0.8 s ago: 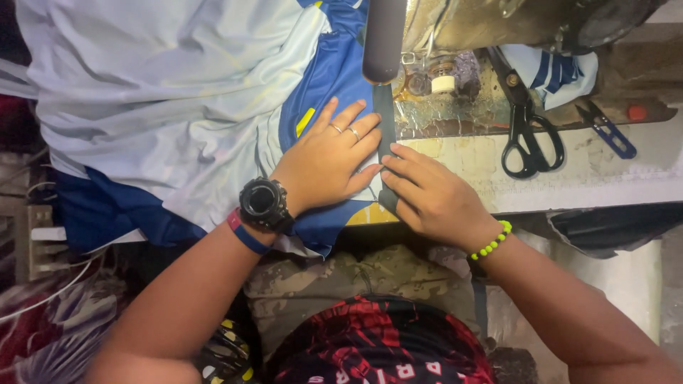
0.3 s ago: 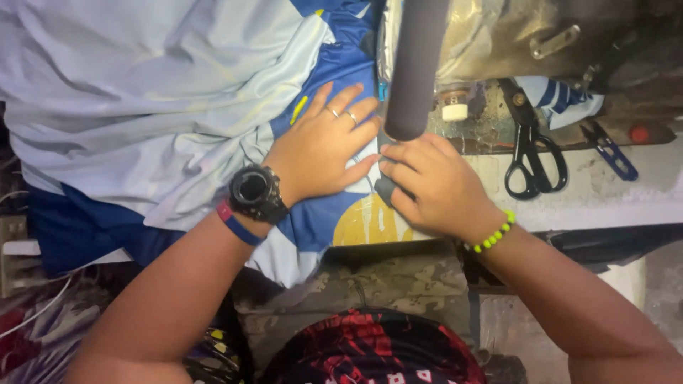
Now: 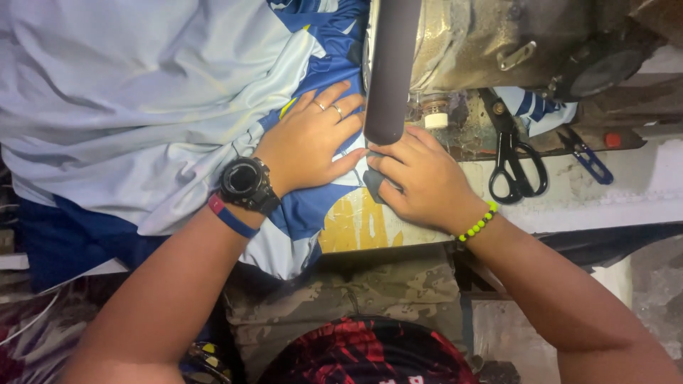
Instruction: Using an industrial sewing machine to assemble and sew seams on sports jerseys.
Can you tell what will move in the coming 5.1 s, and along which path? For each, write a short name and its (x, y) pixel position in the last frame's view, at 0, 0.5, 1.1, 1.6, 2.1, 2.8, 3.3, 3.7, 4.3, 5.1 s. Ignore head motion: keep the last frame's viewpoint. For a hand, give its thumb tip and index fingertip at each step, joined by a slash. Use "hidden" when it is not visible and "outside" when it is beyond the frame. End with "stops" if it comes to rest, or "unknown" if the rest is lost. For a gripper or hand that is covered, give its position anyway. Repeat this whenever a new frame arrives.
light blue and navy sports jersey: (181, 123) (172, 121) (175, 130) (177, 125) (174, 122) (177, 113) (172, 114) stops
dark gray fabric strip: (374, 176) (408, 177) (384, 147) (373, 175) (372, 176) (405, 133) (381, 165) (376, 162) (376, 152) (369, 170)
left hand: (365, 150)/(364, 120) (372, 165)/(375, 143) (369, 184)/(376, 166) (364, 148)/(367, 133) (361, 161)/(368, 148) (366, 141)/(379, 124) (361, 146)/(370, 142) (358, 148)/(368, 139) (356, 147)/(370, 134) (361, 144)/(365, 137)
right hand: (375, 174)/(372, 162) (399, 150)/(390, 137) (409, 163)/(387, 160) (380, 189)/(368, 178) (377, 187)/(369, 175) (410, 133)/(399, 125) (392, 154)/(376, 147) (377, 174)/(372, 167) (381, 174)/(376, 169) (371, 176)/(373, 163)

